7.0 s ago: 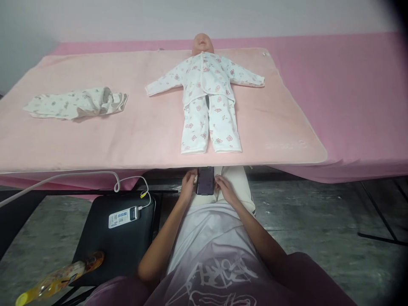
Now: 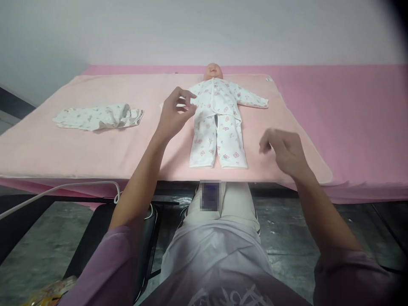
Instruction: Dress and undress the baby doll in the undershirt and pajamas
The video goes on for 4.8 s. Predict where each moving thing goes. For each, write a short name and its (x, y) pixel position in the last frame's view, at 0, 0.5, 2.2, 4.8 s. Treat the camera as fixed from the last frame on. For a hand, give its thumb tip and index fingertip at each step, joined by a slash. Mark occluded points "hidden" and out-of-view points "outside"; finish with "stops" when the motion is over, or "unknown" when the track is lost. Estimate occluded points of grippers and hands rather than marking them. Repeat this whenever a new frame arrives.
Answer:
right hand: (266, 133)/(264, 154) (218, 93)/(223, 95) (216, 86)/(223, 88) (218, 76)/(225, 75)

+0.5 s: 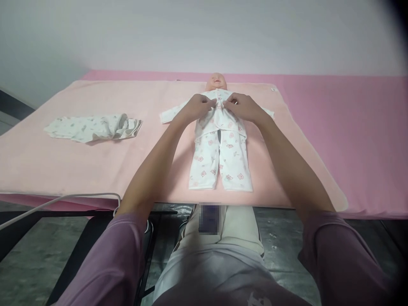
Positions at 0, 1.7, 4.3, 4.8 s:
right hand: (223, 106)/(228, 108) (220, 97)/(228, 100) (222, 86)/(230, 85) unknown

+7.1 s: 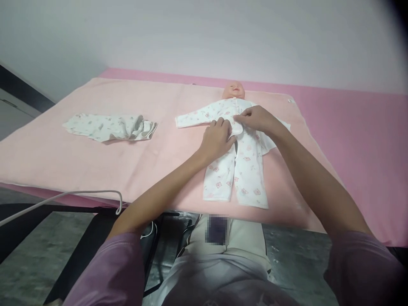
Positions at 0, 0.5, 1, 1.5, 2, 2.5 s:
left hand: (234, 135)/(229, 134) (187, 130)/(182, 129) (203, 95)/(199, 101) (231, 120)/(222, 119) (229, 141)/(220, 133) (229, 162)/(222, 142)
right hand: (231, 118)/(241, 120) (230, 106)/(233, 104) (238, 107)/(246, 108) (242, 121)/(250, 121) (243, 147)/(251, 138) (244, 168)/(249, 147)

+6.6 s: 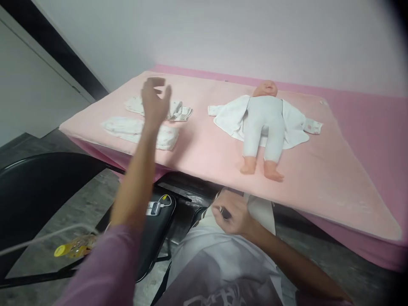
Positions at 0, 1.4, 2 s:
dark smartphone: (226, 212) (234, 205) (234, 206)
left hand: (174, 88)/(168, 85) (238, 227)/(228, 197) (239, 226)/(229, 197)
right hand: (216, 208)/(216, 213) (247, 194)/(246, 198) (243, 193)/(246, 199)

